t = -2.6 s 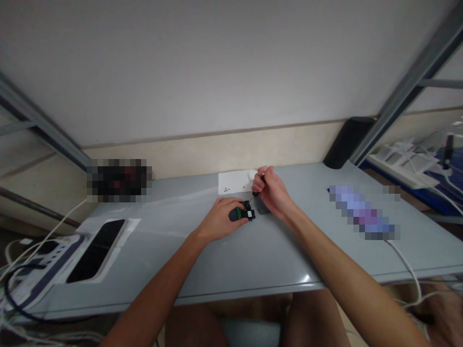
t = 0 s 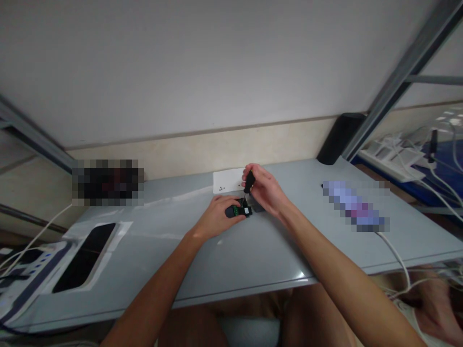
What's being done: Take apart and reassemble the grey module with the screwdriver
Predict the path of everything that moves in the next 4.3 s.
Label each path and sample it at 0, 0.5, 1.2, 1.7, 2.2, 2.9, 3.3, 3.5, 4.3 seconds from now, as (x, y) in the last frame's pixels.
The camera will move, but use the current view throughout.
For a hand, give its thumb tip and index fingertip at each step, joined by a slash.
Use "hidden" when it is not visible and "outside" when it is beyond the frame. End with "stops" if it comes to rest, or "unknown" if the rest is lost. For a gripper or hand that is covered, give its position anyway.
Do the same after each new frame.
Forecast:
black and yellow screwdriver: (249, 184) (249, 184) (256, 186) (255, 185) (257, 184) (250, 184) (250, 184) (257, 177) (259, 174)
left hand: (246, 217)/(243, 209) (245, 217)/(243, 209) (244, 218)/(241, 209) (244, 217)/(243, 210) (245, 217)/(243, 210) (245, 217)/(243, 209) (244, 217)/(244, 209) (244, 216)/(244, 209) (225, 194)/(229, 195)
right hand: (254, 166)/(249, 170) (255, 165)/(250, 169) (257, 165)/(255, 173) (260, 162)/(253, 168) (260, 161)/(255, 169) (255, 166)/(251, 171) (250, 169)/(249, 172) (260, 163)/(260, 170) (266, 163)/(264, 168)

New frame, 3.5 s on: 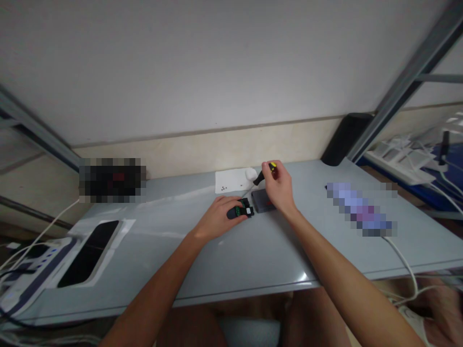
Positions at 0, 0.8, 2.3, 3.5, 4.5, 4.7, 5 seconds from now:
black and yellow screwdriver: (260, 177) (262, 174) (253, 177) (248, 182) (234, 181) stops
left hand: (246, 217)/(246, 210) (227, 194)/(231, 196) (228, 196)/(229, 197) (225, 197)/(229, 202) stops
right hand: (263, 163)/(263, 170) (269, 164)/(266, 168) (260, 164)/(257, 169) (250, 173)/(250, 175) (227, 171)/(231, 174) (221, 168)/(227, 171) (228, 167)/(230, 169)

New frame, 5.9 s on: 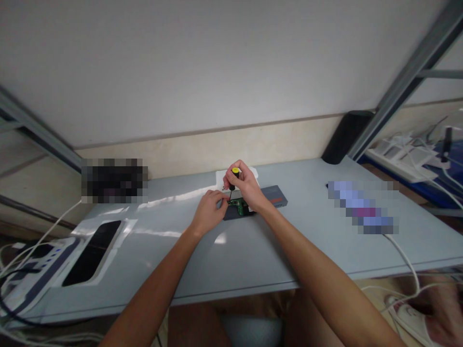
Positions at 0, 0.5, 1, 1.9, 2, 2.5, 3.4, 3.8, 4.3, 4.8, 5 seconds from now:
right hand: (225, 171)/(229, 174) (224, 171)/(227, 177) (224, 170)/(227, 175) (232, 163)/(228, 168) (229, 166)/(233, 169) (232, 164)/(235, 168) (237, 159)/(232, 166) (237, 160)/(238, 170) (230, 166)/(235, 169) (231, 163)/(227, 176) (231, 163)/(233, 179)

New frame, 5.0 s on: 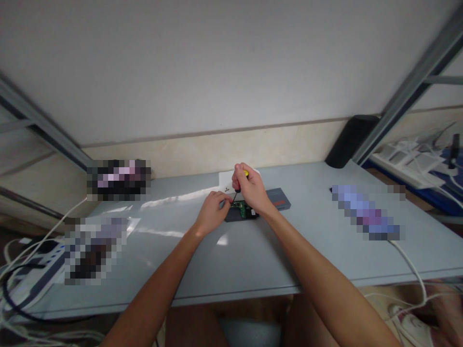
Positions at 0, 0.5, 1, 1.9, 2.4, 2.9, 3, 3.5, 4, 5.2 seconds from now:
black and yellow screwdriver: (239, 185) (239, 184) (242, 184) (237, 181) (242, 182) (268, 188) (275, 195) (278, 195) (263, 207) (283, 170)
grey module cover: (276, 200) (276, 200) (276, 200) (276, 200) (276, 200) (276, 200) (268, 204) (262, 200) (251, 210) (249, 209)
left hand: (228, 201)/(233, 204) (228, 200)/(233, 203) (230, 200)/(234, 203) (230, 200)/(234, 204) (230, 200)/(234, 204) (231, 200)/(236, 203) (233, 202)/(237, 201) (238, 227)/(240, 201) (240, 228)/(239, 195) (240, 219)/(241, 204)
right hand: (236, 164)/(237, 181) (238, 159)/(238, 174) (241, 159)/(240, 175) (236, 163)/(230, 168) (238, 165)/(238, 160) (263, 194)/(255, 188) (272, 206)/(262, 194) (269, 203)/(264, 199) (258, 221)/(250, 208) (298, 151)/(280, 163)

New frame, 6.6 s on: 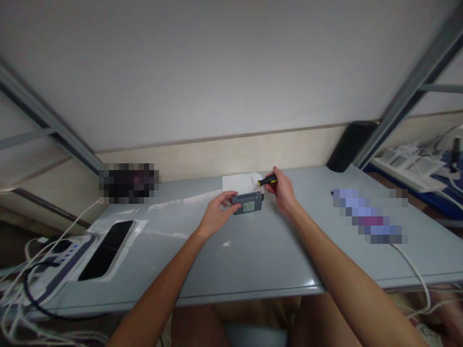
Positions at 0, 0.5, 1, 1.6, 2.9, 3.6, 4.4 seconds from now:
black and yellow screwdriver: (265, 181) (262, 183) (262, 184) (263, 185) (267, 182) (264, 180) (253, 185)
left hand: (240, 205)/(238, 195) (239, 204)/(234, 192) (235, 205)/(232, 189) (234, 204)/(236, 197) (236, 203)/(238, 204) (234, 204)/(234, 204) (217, 195)/(223, 190)
right hand: (274, 165)/(266, 178) (270, 168)/(264, 180) (269, 168)/(264, 180) (269, 170)/(265, 181) (274, 168)/(269, 178) (271, 170)/(266, 179) (259, 176)/(255, 182)

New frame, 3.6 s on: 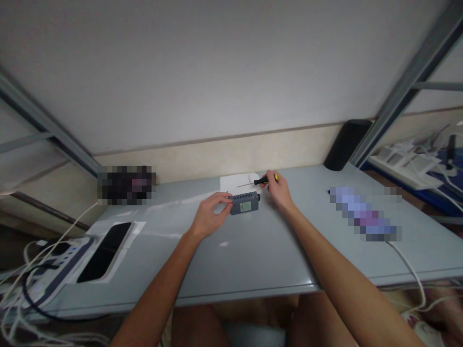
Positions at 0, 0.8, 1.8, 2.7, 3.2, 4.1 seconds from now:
black and yellow screwdriver: (260, 180) (250, 185) (280, 180) stops
left hand: (231, 204)/(231, 205) (215, 196)/(220, 191) (253, 202)/(254, 196) (253, 201)/(256, 199) (251, 203)/(259, 198) (242, 203)/(248, 196)
right hand: (267, 170)/(263, 179) (255, 177)/(252, 182) (286, 170)/(283, 175) stops

